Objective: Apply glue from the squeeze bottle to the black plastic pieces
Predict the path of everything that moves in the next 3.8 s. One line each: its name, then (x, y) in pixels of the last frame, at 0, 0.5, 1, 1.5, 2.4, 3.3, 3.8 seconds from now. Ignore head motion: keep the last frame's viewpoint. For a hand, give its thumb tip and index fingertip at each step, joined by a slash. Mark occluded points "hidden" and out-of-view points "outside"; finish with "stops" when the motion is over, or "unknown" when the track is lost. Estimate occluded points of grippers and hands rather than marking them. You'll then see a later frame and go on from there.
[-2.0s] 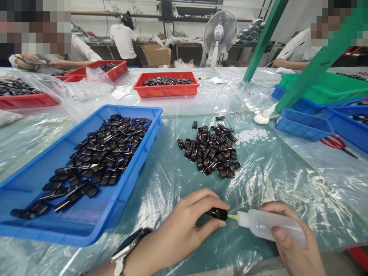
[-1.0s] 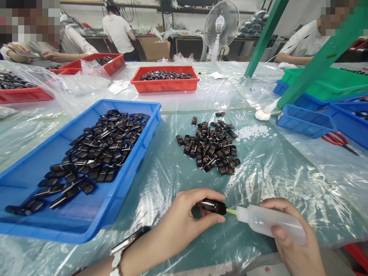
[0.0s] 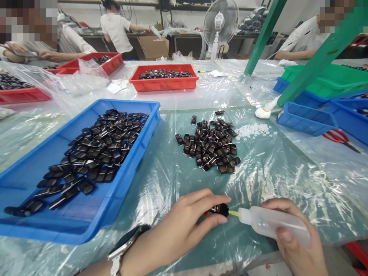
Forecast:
translucent glue squeeze bottle: (274, 224) (273, 224) (273, 224) (272, 223) (313, 222) (266, 187) (266, 187)
black plastic piece: (220, 209) (220, 211) (220, 210) (219, 209) (198, 177) (196, 182) (201, 184)
left hand: (225, 219)/(235, 202) (226, 220)/(234, 202) (226, 221)/(233, 203) (226, 218)/(232, 201) (200, 179)/(208, 179) (198, 186)/(205, 176) (201, 191)/(208, 180)
right hand: (274, 226)/(265, 212) (273, 229)/(265, 214) (274, 223)/(264, 211) (273, 224)/(264, 211) (352, 216)/(301, 209) (211, 197)/(200, 196) (211, 188)/(213, 195)

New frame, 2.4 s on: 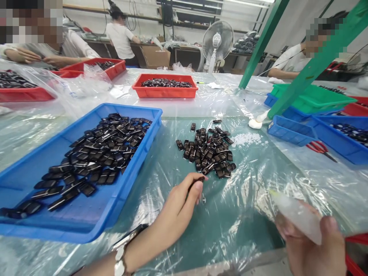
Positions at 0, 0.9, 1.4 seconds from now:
translucent glue squeeze bottle: (297, 216) (259, 187) (259, 187)
left hand: (201, 181)/(208, 182) (200, 187)/(206, 178) (203, 192)/(209, 182)
right hand: (328, 212)/(290, 210) (210, 199)/(200, 199) (211, 190)/(212, 197)

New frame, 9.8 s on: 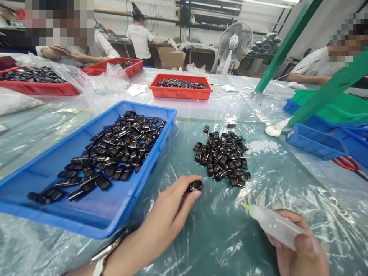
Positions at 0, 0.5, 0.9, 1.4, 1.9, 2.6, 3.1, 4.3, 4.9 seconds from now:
translucent glue squeeze bottle: (279, 227) (275, 182) (275, 187) (275, 187) (275, 187) (275, 187) (275, 187) (267, 183) (281, 190)
black plastic piece: (195, 186) (189, 179) (189, 180) (200, 193) (207, 203) (208, 207) (210, 211) (196, 142) (196, 142)
left hand: (199, 193)/(204, 181) (190, 182)/(195, 178) (190, 184)/(197, 176) (197, 199)/(210, 188) (201, 207)/(215, 193) (203, 213)/(216, 198) (203, 215)/(219, 202) (198, 167)/(201, 163) (212, 194)/(208, 207)
right hand: (309, 224)/(280, 215) (267, 190)/(285, 181) (199, 203)/(188, 200) (213, 192)/(211, 199) (216, 201)/(214, 208) (219, 206)/(218, 215) (216, 207)/(217, 204) (263, 187)/(262, 179) (275, 198)/(273, 185)

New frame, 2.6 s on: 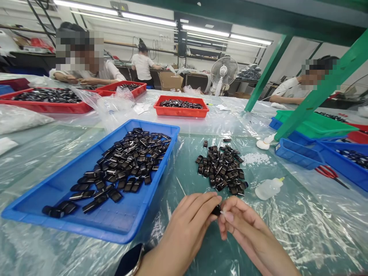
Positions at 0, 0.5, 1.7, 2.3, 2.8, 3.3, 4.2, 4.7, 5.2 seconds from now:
translucent glue squeeze bottle: (269, 189) (269, 189) (265, 191) (277, 197) (275, 212) (272, 233) (278, 237) (282, 239) (282, 239)
black plastic piece: (216, 210) (218, 214) (201, 155) stops
black plastic piece: hidden hidden hidden (213, 202) (220, 203) (226, 209) (232, 217) (235, 223) (235, 224)
left hand: (213, 214)/(222, 201) (213, 217)/(225, 205) (202, 177)/(205, 174) (217, 202)/(214, 214) (220, 204)/(224, 212) (224, 215)/(233, 202) (232, 223)/(242, 209) (238, 230)/(245, 216) (238, 231)/(245, 220)
right hand: (226, 206)/(225, 215) (223, 208)/(223, 206) (261, 195)/(260, 188) (273, 204)/(270, 193) unknown

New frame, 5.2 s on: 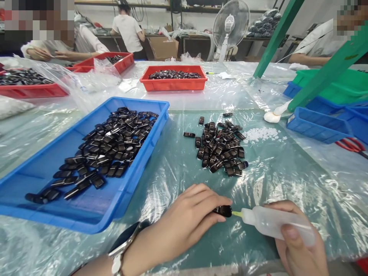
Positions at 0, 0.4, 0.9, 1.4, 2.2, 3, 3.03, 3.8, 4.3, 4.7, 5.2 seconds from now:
translucent glue squeeze bottle: (277, 225) (277, 223) (276, 222) (274, 222) (274, 220) (274, 219) (274, 219) (273, 218) (274, 220) (275, 221) (280, 218)
black plastic piece: (223, 211) (223, 210) (221, 208) (219, 200) (221, 200) (221, 199) (221, 199) (221, 199) (222, 201) (222, 200) (212, 188)
left hand: (226, 218)/(234, 206) (226, 219)/(234, 206) (226, 218)/(232, 203) (219, 208)/(225, 197) (214, 201)/(228, 192) (215, 201)/(228, 192) (215, 201)/(228, 192) (214, 203)/(228, 191) (215, 202)/(228, 192) (215, 203)/(228, 191) (207, 191)/(220, 182)
right hand: (282, 219)/(268, 214) (281, 218)/(268, 214) (279, 219)/(267, 212) (274, 216)/(267, 210) (275, 215)/(267, 210) (275, 212)/(268, 209) (275, 212)/(268, 209) (273, 211)/(267, 209) (276, 213)/(268, 211) (277, 214)/(269, 210) (283, 208)/(277, 208)

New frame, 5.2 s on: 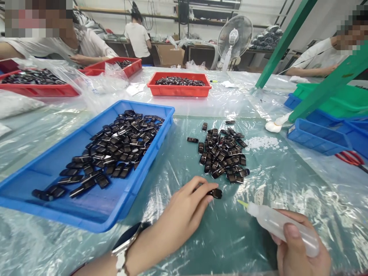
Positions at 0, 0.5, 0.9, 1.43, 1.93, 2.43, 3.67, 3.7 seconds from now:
translucent glue squeeze bottle: (282, 226) (276, 183) (273, 191) stops
black plastic piece: (215, 193) (203, 174) (202, 175) (204, 179) (213, 189) (218, 195) hidden hidden
left hand: (210, 195)/(222, 187) (201, 177)/(206, 174) (201, 178)/(206, 174) (203, 184)/(209, 174) (204, 191)/(217, 182) (204, 195)/(219, 186) (138, 158)/(105, 119) (148, 161)/(126, 126)
right hand: (285, 216)/(279, 216) (271, 193)/(283, 184) (251, 211)/(257, 203) (204, 203)/(191, 197) (230, 187)/(222, 193) (234, 193)/(223, 197) (291, 193)/(295, 173) (280, 192)/(284, 172)

